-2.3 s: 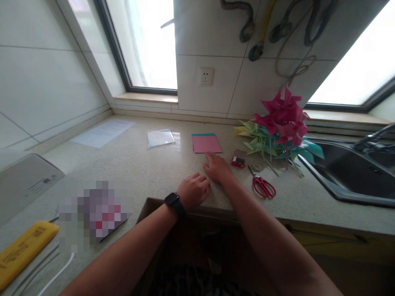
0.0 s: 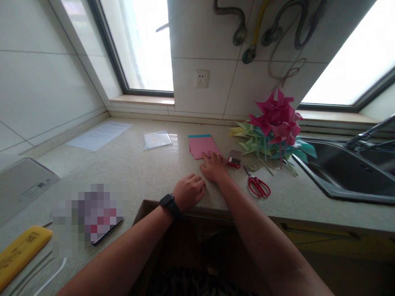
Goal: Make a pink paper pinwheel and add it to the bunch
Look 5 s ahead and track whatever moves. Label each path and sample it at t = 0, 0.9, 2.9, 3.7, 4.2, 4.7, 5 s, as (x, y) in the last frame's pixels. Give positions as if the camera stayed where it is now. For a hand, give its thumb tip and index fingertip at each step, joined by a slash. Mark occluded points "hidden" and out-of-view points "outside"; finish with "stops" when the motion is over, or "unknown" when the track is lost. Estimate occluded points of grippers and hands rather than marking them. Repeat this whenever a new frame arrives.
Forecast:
stack of pink and teal paper squares: (204, 147) (203, 146) (203, 145) (204, 147) (203, 149) (200, 150) (195, 149)
left hand: (204, 188)/(204, 190) (204, 188)/(204, 190) (193, 135)/(192, 138) (196, 145)/(195, 141) (195, 156)/(193, 151) (192, 158)/(190, 154) (188, 155)/(186, 153)
right hand: (202, 165)/(204, 153) (200, 165)/(202, 154) (211, 146)/(215, 143) (208, 148)/(208, 145) (207, 151)/(207, 146) stops

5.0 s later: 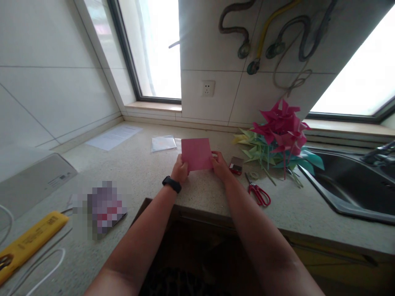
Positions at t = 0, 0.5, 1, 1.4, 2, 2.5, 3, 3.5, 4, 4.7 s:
stack of pink and teal paper squares: (197, 154) (172, 139) (166, 142) (161, 145) stops
small red box of pins: (236, 167) (236, 167) (236, 167) (236, 167) (237, 166) (223, 166) (217, 170) (213, 167) (212, 170) (216, 176)
left hand: (191, 159)/(189, 157) (171, 143)/(169, 143) unknown

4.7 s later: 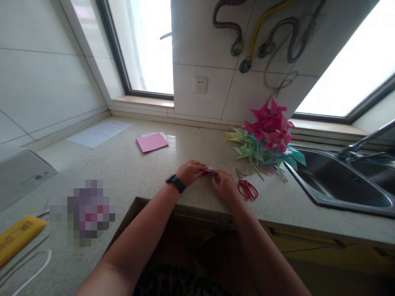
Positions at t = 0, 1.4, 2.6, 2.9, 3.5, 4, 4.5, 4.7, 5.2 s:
small red box of pins: (209, 173) (182, 160) (155, 152) stops
red-handled scissors: (246, 187) (244, 185) (170, 150) stops
small roll of clear tape: (244, 173) (244, 173) (244, 173) (222, 165) (182, 151) (180, 148) stops
left hand: (206, 173)/(207, 168) (184, 164)/(184, 159) (180, 178)/(178, 170) stops
right hand: (211, 177)/(211, 172) (241, 188)/(244, 183) (190, 159)/(191, 153) (236, 172)/(238, 169) (180, 155)/(181, 150) (261, 148)/(268, 143) (266, 161)/(272, 160) (264, 164)/(270, 162) (262, 170)/(265, 167)

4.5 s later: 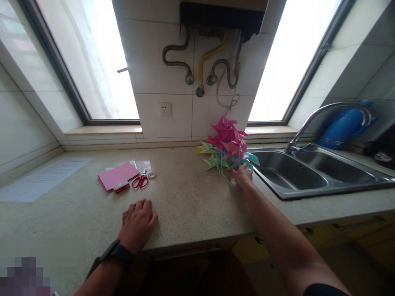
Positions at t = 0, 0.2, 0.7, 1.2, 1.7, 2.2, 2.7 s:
bunch of colourful paper pinwheels: (227, 146) (227, 146) (228, 148) (232, 153) stops
left hand: (153, 211)/(152, 204) (153, 211)/(151, 204) (153, 211)/(151, 204) (153, 211)/(151, 204) (153, 211)/(151, 204) (153, 212)/(153, 205) (151, 278)/(155, 259)
right hand: (235, 169)/(240, 166) (235, 172)/(239, 169) (234, 178)/(237, 174) (237, 185)/(239, 180) (242, 196)/(245, 187) (244, 204)/(247, 193) (244, 260)/(242, 236)

